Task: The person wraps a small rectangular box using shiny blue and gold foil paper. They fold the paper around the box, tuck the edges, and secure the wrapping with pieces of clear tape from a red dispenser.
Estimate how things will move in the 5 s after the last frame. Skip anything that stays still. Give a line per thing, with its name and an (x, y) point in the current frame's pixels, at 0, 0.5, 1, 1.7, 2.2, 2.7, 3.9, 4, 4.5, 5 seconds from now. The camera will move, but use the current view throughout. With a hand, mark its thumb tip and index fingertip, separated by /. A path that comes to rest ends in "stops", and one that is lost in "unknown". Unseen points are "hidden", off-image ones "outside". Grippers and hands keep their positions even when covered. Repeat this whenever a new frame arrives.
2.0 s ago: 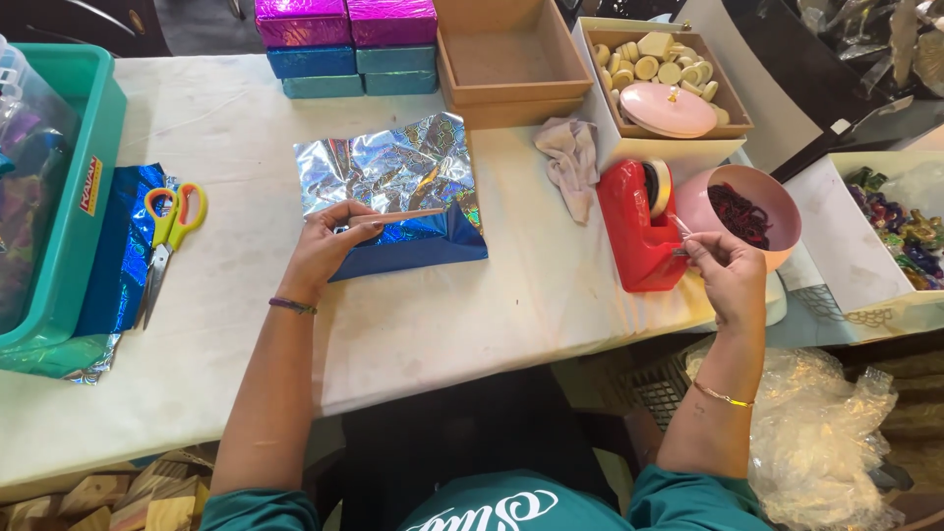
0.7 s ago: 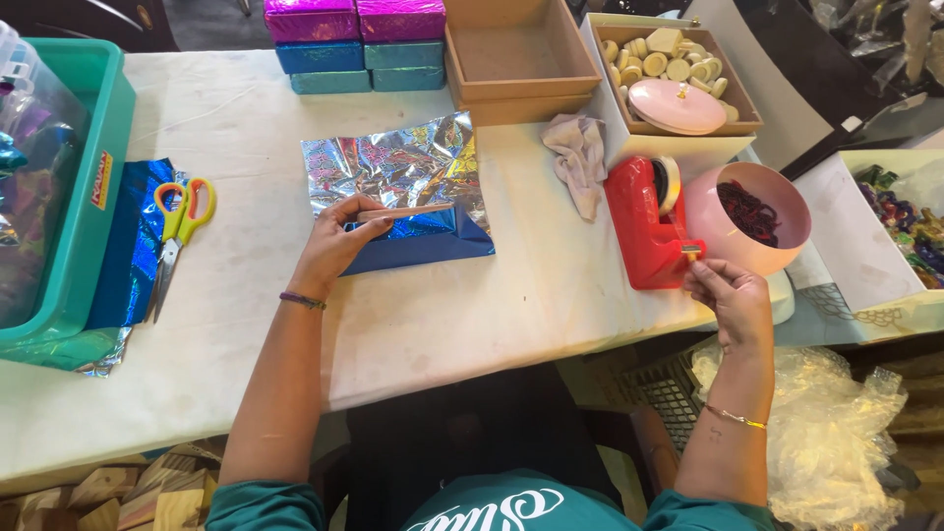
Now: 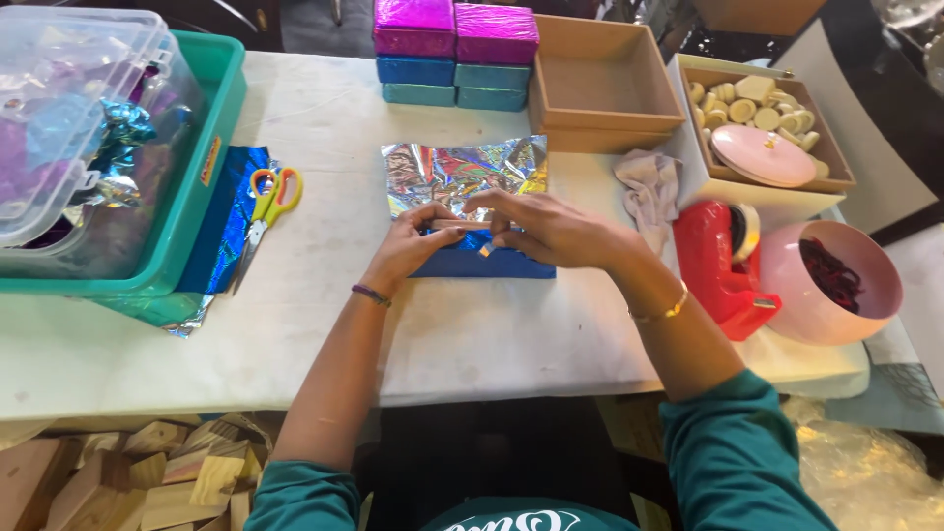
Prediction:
shiny blue foil wrapping paper: (468, 199) (469, 202) (471, 205) (473, 201) (479, 197) (482, 201) (489, 201) (488, 198) (494, 199) (486, 197)
small rectangular box: (469, 230) (470, 231) (477, 233) (472, 229) (484, 225) (479, 226) (479, 230) (478, 229) (484, 226) (491, 220)
piece of clear tape: (485, 249) (470, 230) hidden hidden hidden hidden hidden hidden hidden hidden
left hand: (459, 230)/(456, 224) (462, 231)/(461, 225) (464, 234)/(459, 229) (462, 231)/(460, 226) (461, 230)/(460, 224) (461, 228)/(460, 221) (464, 227)/(461, 223) (464, 228)/(462, 224) (439, 168)/(436, 172) (451, 153)/(446, 140)
right hand: (504, 239)/(470, 203) (472, 233)/(453, 198) (483, 192)/(480, 184) (491, 221)/(488, 218) (649, 445)/(541, 427) outside (496, 267)/(488, 243) (501, 263)/(486, 247) (501, 251)/(489, 244) (500, 250)/(492, 239)

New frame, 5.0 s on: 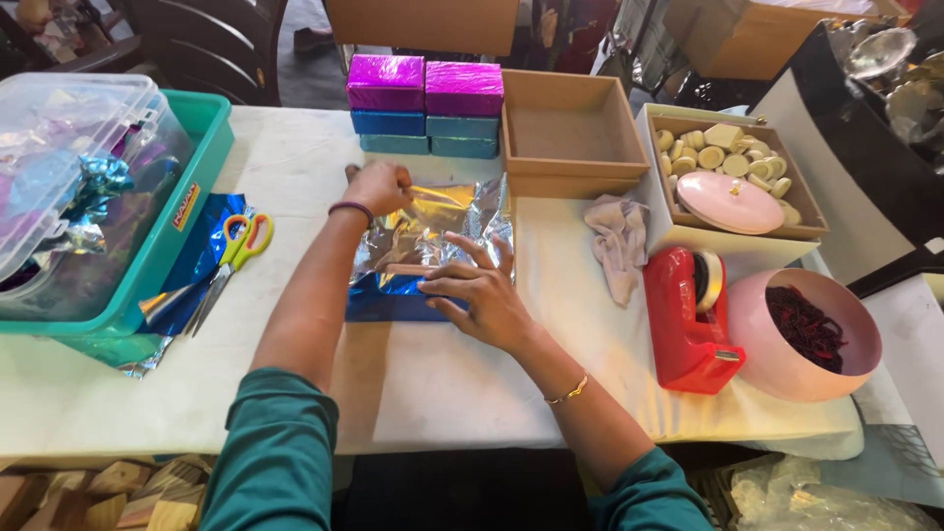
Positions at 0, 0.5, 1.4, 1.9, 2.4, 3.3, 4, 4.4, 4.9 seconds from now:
shiny blue foil wrapping paper: (434, 248) (421, 258) (431, 252) (433, 252) (424, 258) (432, 259) (426, 264) (428, 266) (426, 273)
left hand: (408, 204)/(405, 191) (408, 217)/(412, 209) (432, 313)/(418, 238) (417, 314)/(422, 238) (355, 225)/(346, 221) (424, 321)/(419, 246) (418, 259)/(407, 229) (419, 220)/(413, 204) (423, 238)/(423, 232)
right hand: (432, 303)/(423, 291) (431, 286)/(423, 271) (503, 223)/(503, 206) (432, 296)/(437, 252) (427, 306)/(430, 265) (439, 314)/(439, 231) (425, 315)/(432, 268) stops

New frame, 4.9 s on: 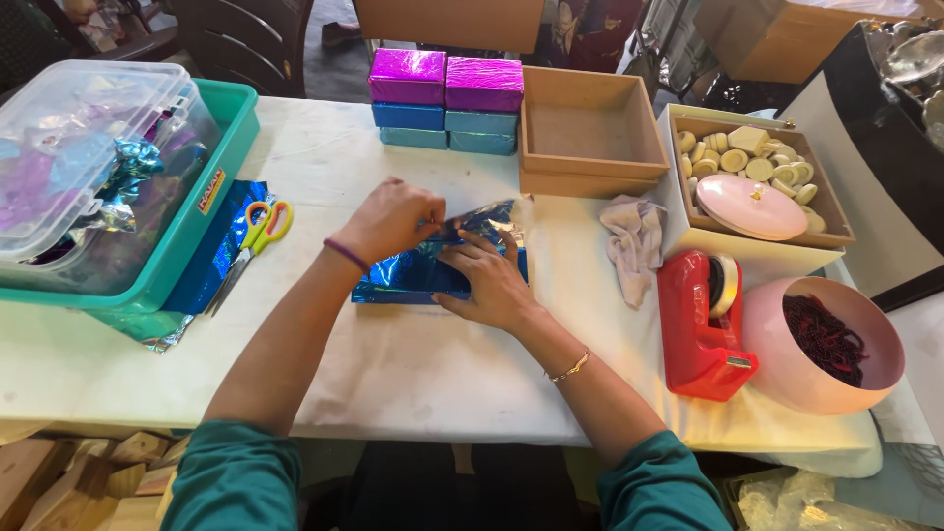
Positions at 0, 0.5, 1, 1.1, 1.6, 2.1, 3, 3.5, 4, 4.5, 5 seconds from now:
shiny blue foil wrapping paper: (435, 263) (440, 261) (458, 248) (463, 247) (464, 247) (446, 242) (441, 243) (443, 245) (444, 239) (454, 230) (452, 229)
small rectangular box: (435, 271) (441, 267) (456, 251) (460, 251) (464, 251) (446, 245) (441, 246) (443, 247) (444, 242) (453, 236) (451, 234)
left hand: (434, 228)/(433, 222) (427, 299)/(425, 269) (424, 279)/(438, 254) (426, 277)/(440, 252) (427, 274)/(442, 251) (378, 205)/(390, 180) (374, 197)/(380, 187) (379, 201)/(374, 171) (423, 275)/(418, 247) (448, 262)/(450, 240) (448, 258)/(454, 234)
right hand: (438, 300)/(441, 259) (447, 292)/(461, 256) (517, 236)/(516, 186) (522, 231)/(522, 180) (541, 230)/(537, 208) (453, 276)/(450, 242) (449, 277)/(447, 244) (450, 275)/(449, 243) (455, 271)/(451, 244) (464, 257)/(464, 241) (505, 235)/(499, 201)

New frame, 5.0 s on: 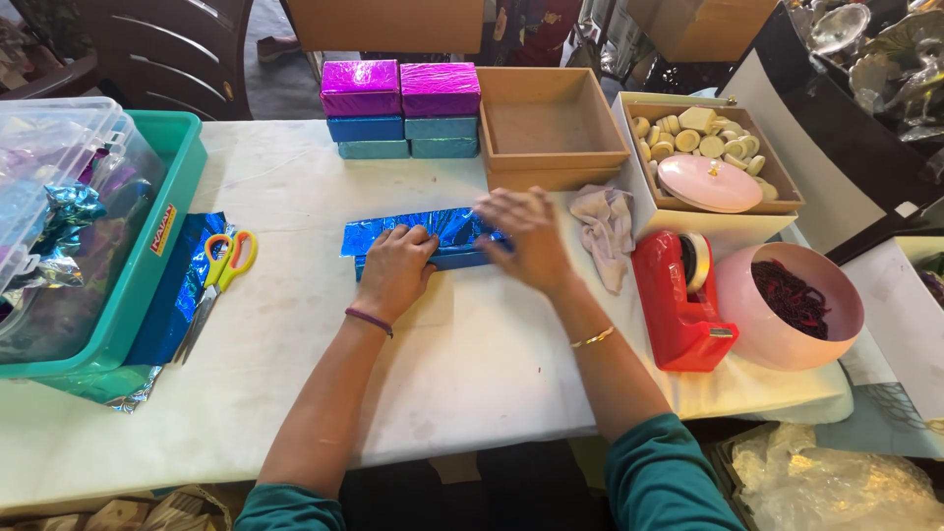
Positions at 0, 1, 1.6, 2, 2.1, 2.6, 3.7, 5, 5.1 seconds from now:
piece of clear tape: hidden hidden hidden hidden hidden (700, 311) (723, 357) (451, 212) (451, 211)
right hand: (489, 239)/(480, 206) (455, 260)/(447, 240) (453, 257)/(453, 243) (636, 263)/(641, 257) (690, 289)/(696, 288) (708, 315)/(711, 316) (725, 359)/(735, 361) (463, 252)/(449, 206) (463, 251)/(450, 206)

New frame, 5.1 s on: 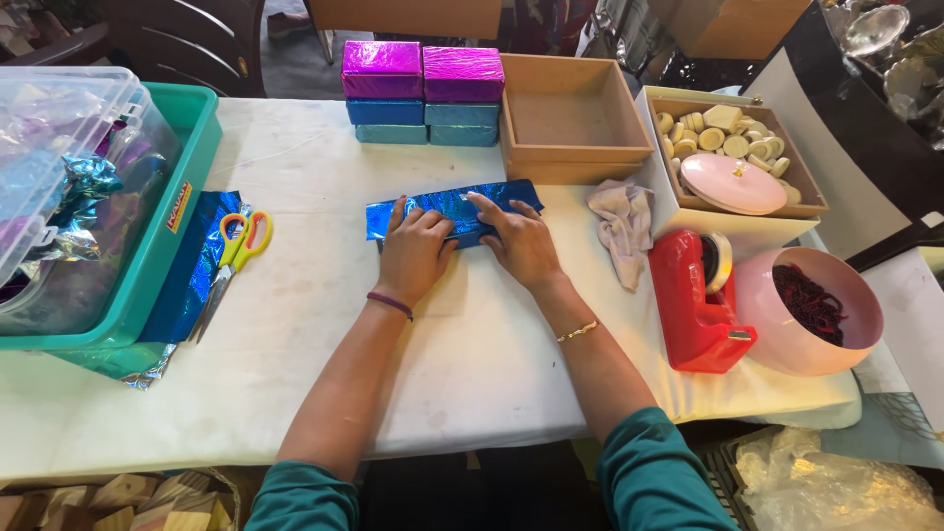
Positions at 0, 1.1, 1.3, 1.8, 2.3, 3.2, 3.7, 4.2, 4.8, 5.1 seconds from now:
piece of clear tape: (472, 198) (474, 209) (476, 210) (479, 216) (472, 214) hidden hidden hidden hidden hidden
left hand: (455, 244)/(453, 223) (447, 240)/(453, 230) (446, 239)/(451, 233) (448, 242)/(452, 232) (449, 254)/(454, 231) (444, 255)/(455, 227) (446, 255)/(454, 230) (441, 248)/(442, 201) (457, 243)/(454, 213) (463, 245)/(456, 214)
right hand: (482, 239)/(472, 192) (471, 208)/(476, 206) (476, 210)/(477, 209) (475, 222)/(472, 205) (468, 213)/(484, 196) (469, 222)/(491, 202) (483, 221)/(479, 211) (487, 249)/(466, 214) (490, 218)/(481, 186) (554, 231)/(545, 198)

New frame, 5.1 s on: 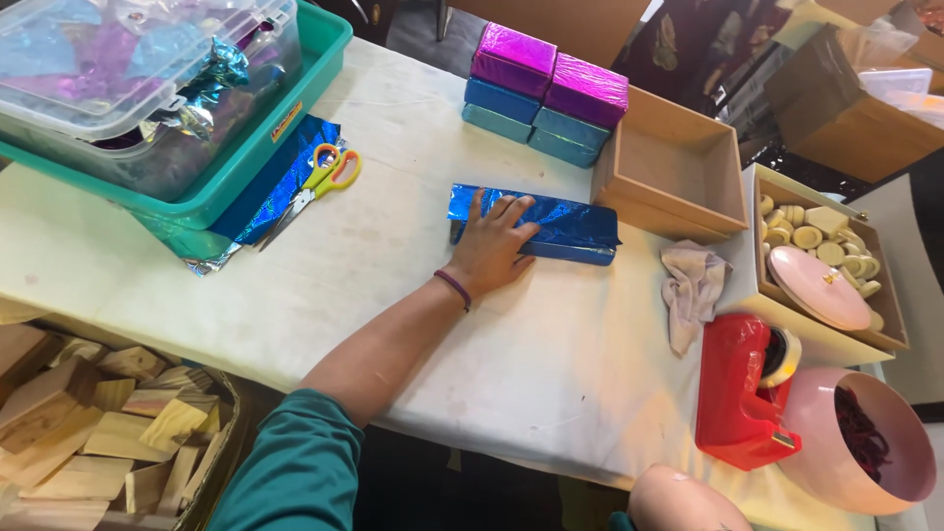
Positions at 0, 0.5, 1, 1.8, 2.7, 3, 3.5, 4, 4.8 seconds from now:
shiny blue foil wrapping paper: (534, 224) (536, 230) (525, 229) (628, 197) (597, 228) (647, 206) (591, 230) (592, 218) (571, 223)
small rectangular box: (534, 227) (536, 232) (524, 232) (623, 202) (597, 228) (641, 210) (589, 236) (589, 227) (565, 237)
left hand: (532, 261)/(536, 229) (535, 268)/(541, 225) (511, 265)/(534, 180) (594, 262)/(578, 220) (586, 272)/(561, 195) (588, 284)/(567, 193) (587, 261)/(590, 197) (591, 235)/(589, 195) (572, 204)/(572, 201)
right hand: (655, 281)/(658, 246) (857, 397)/(880, 353) (582, 225)/(576, 245) (601, 223)/(604, 216) (625, 231)/(612, 218) (654, 227)/(644, 213) (593, 261)/(607, 230) (585, 256)/(604, 226) (567, 259)/(585, 225)

